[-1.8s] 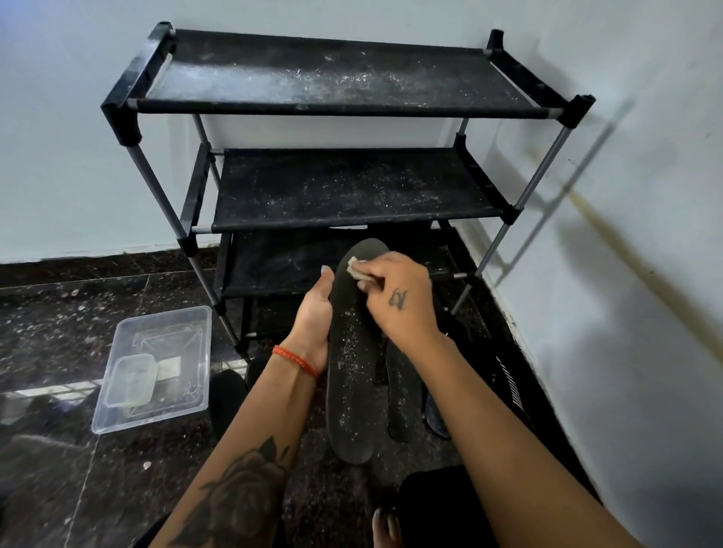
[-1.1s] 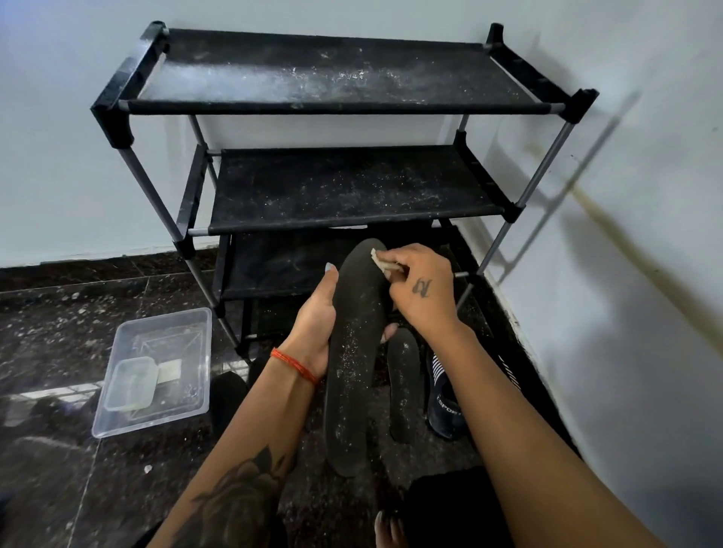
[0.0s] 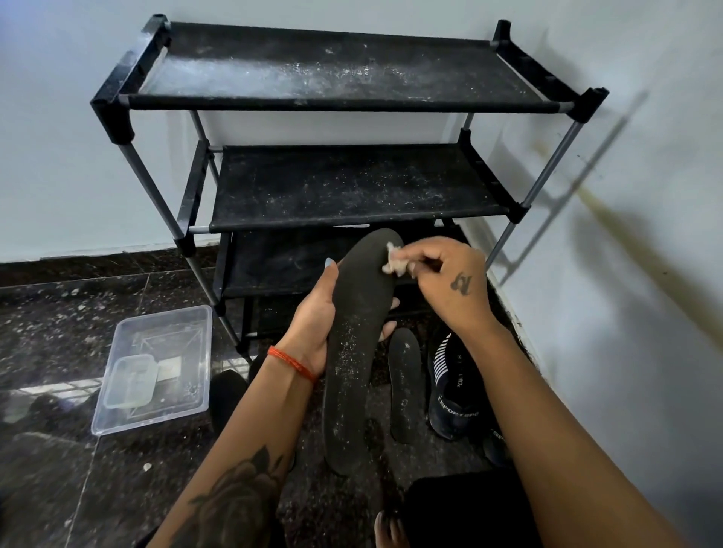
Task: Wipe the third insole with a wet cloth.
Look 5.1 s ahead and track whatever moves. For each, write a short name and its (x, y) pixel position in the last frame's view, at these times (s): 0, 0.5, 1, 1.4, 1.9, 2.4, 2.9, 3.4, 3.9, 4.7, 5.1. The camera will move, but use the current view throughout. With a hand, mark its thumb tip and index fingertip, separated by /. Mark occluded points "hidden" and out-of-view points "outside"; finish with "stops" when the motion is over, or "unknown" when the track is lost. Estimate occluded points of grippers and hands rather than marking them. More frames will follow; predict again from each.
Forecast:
dark grey insole: (354, 339) (352, 344) (353, 340) (355, 339) (353, 338) (350, 336) (349, 336) (347, 335) (347, 335) (362, 313) (361, 305)
small beige cloth: (395, 261) (379, 316) (396, 277) (404, 254) (402, 263) (397, 277) (394, 303) (385, 312) (371, 307) (387, 270) (408, 260)
left hand: (335, 260)/(379, 280) (336, 263)/(376, 275) (339, 259)/(370, 256) (342, 258)/(379, 265) (336, 258)/(374, 270) (332, 259)/(373, 275) (331, 258)/(372, 274) (327, 257)/(367, 272) (325, 256)/(374, 279) (342, 261)/(391, 283) (332, 261)/(384, 279)
right hand: (415, 269)/(393, 255) (400, 314)/(371, 310) (401, 280)/(392, 270) (406, 256)/(400, 242) (412, 264)/(395, 256) (411, 273)/(394, 271) (402, 298)/(388, 298) (387, 310)/(379, 306) (374, 307)/(371, 304) (384, 271)/(380, 266) (406, 250)/(403, 240)

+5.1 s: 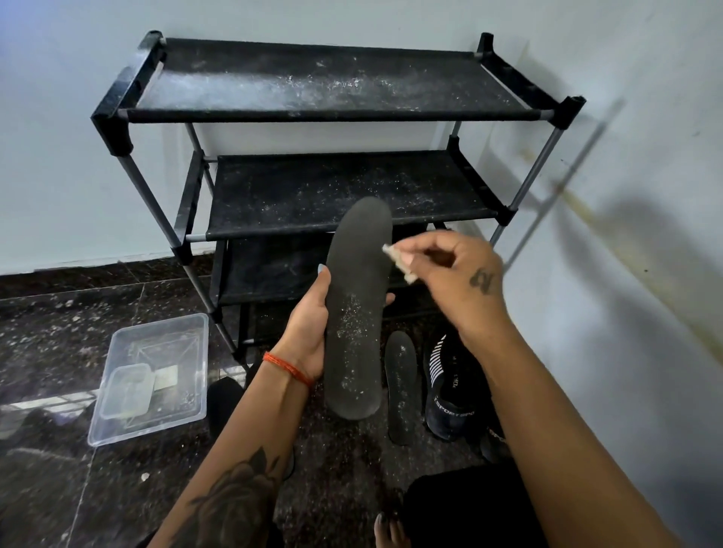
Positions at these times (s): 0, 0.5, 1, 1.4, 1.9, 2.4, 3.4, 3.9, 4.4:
dark grey insole: (356, 307) (356, 319) (356, 321) (361, 314) (364, 317) (362, 334) (358, 337) (350, 313) (349, 308)
small beige cloth: (400, 262) (358, 301) (353, 283) (369, 274) (365, 272) (344, 304) (338, 310) (371, 300) (373, 320)
left hand: (327, 265)/(378, 282) (330, 273)/(381, 290) (340, 276)/(378, 289) (340, 272)/(380, 280) (348, 273)/(385, 279) (331, 268)/(379, 282) (334, 258)/(384, 283) (322, 256)/(378, 273) (321, 261)/(379, 278)
right hand: (397, 252)/(395, 243) (367, 301)/(345, 292) (360, 288)/(343, 274) (376, 275)/(361, 263) (372, 272)/(356, 259) (351, 303)/(330, 297) (348, 296)/(326, 306) (372, 290)/(356, 284) (369, 312)/(360, 304)

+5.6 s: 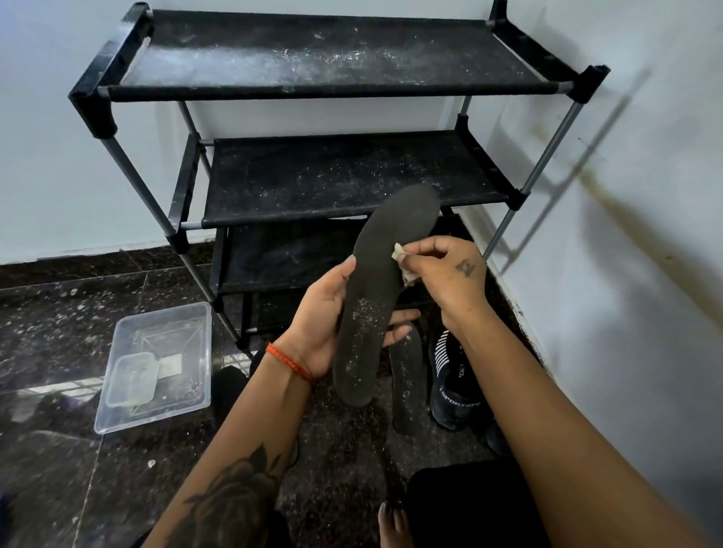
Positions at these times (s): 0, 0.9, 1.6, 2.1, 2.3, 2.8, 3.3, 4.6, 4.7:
dark grey insole: (374, 292) (363, 263) (361, 275) (356, 271) (357, 275) (358, 276) (357, 258) (361, 272) (364, 273)
small beige cloth: (403, 262) (356, 296) (353, 326) (348, 304) (374, 292) (363, 324) (339, 306) (409, 253) (406, 253)
left hand: (359, 259)/(401, 271) (338, 259)/(388, 283) (332, 257)/(381, 272) (334, 256)/(380, 272) (333, 255)/(382, 270) (332, 257)/(379, 269) (339, 261)/(378, 275) (327, 248)/(372, 263) (332, 250)/(375, 264)
right hand: (396, 254)/(399, 250) (355, 306)/(338, 288) (371, 319)/(348, 318) (359, 307)/(334, 298) (400, 290)/(373, 288) (376, 314)/(356, 312) (343, 313)/(333, 310) (410, 255)/(400, 242) (406, 257)/(396, 244)

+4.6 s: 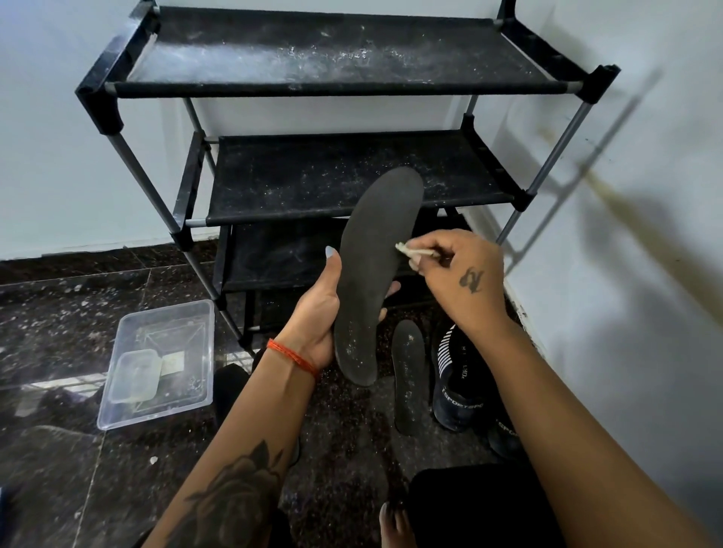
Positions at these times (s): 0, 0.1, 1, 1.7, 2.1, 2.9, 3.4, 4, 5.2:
dark grey insole: (366, 271) (369, 272) (363, 273) (365, 272) (363, 273) (364, 267) (363, 269) (377, 250) (375, 242)
small beige cloth: (415, 253) (412, 253) (402, 275) (396, 296) (390, 298) (386, 275) (402, 275) (384, 273) (352, 298)
left hand: (332, 247)/(377, 262) (337, 249)/(380, 264) (332, 249)/(376, 268) (333, 248)/(376, 271) (333, 249)/(376, 272) (336, 249)/(380, 269) (331, 249)/(374, 268) (347, 260)/(393, 274) (341, 256)/(388, 272)
right hand: (416, 255)/(406, 242) (412, 257)/(402, 244) (410, 275)/(399, 267) (395, 302)/(392, 295) (383, 303)/(388, 292) (381, 279)/(374, 271) (399, 273)/(397, 264) (377, 281)/(372, 271) (344, 309)/(333, 293)

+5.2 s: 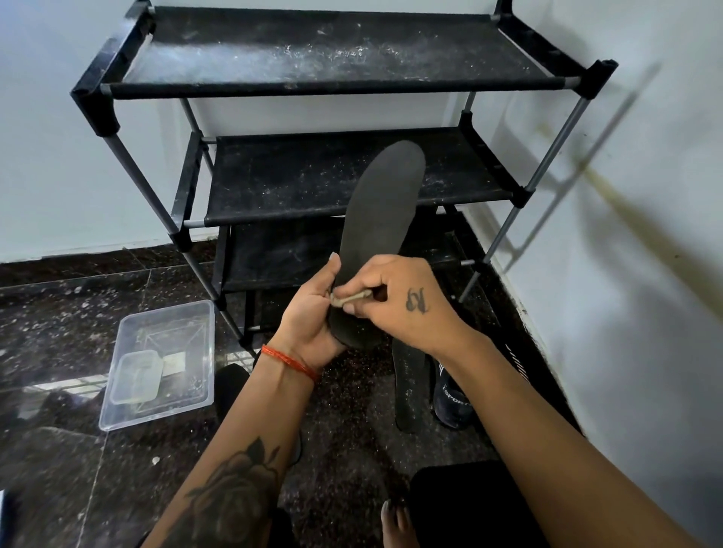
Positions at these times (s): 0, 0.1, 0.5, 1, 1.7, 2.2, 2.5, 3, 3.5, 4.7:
small beige cloth: (350, 297) (343, 322) (361, 280) (372, 282) (367, 311) (363, 318) (386, 299) (405, 298) (381, 323) (393, 316)
left hand: (340, 256)/(386, 271) (341, 256)/(392, 270) (345, 258)/(389, 271) (341, 258)/(384, 262) (329, 254)/(381, 265) (325, 251)/(380, 263) (325, 249)/(375, 257) (327, 250)/(371, 255) (327, 249)/(372, 259) (342, 256)/(367, 246)
right hand: (343, 308)/(331, 293) (342, 331)/(327, 316) (352, 288)/(349, 273) (370, 292)/(358, 276) (370, 322)/(354, 309) (365, 327)/(349, 316) (392, 301)/(379, 293) (415, 291)/(396, 292) (388, 326)/(370, 317) (389, 315)/(379, 305)

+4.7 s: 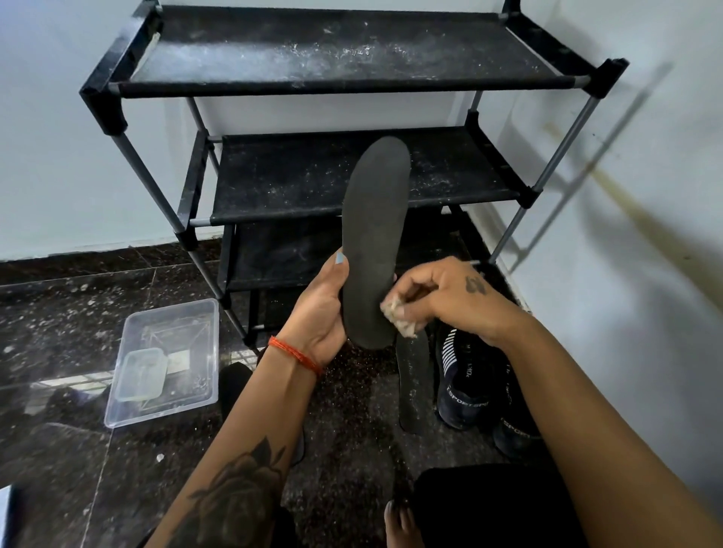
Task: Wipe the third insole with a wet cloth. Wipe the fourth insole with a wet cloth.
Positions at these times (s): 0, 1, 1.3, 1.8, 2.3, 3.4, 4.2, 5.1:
dark grey insole: (372, 241) (372, 241) (371, 242) (369, 239) (365, 236) (359, 237) (387, 315) (374, 377)
small beige cloth: (399, 316) (399, 295) (411, 268) (396, 297) (393, 299) (374, 338) (414, 322) (389, 388)
left hand: (348, 255)/(373, 245) (346, 257)/(370, 244) (345, 258)/(366, 246) (344, 259)/(366, 246) (338, 256)/(357, 243) (337, 257)/(350, 240) (367, 331)/(382, 317) (362, 387)/(363, 380)
right hand: (395, 315)/(385, 305) (398, 294)/(389, 295) (419, 268)/(405, 250) (386, 301)/(378, 288) (387, 306)/(386, 290) (378, 340)/(368, 323) (409, 324)/(405, 318) (385, 391)/(387, 385)

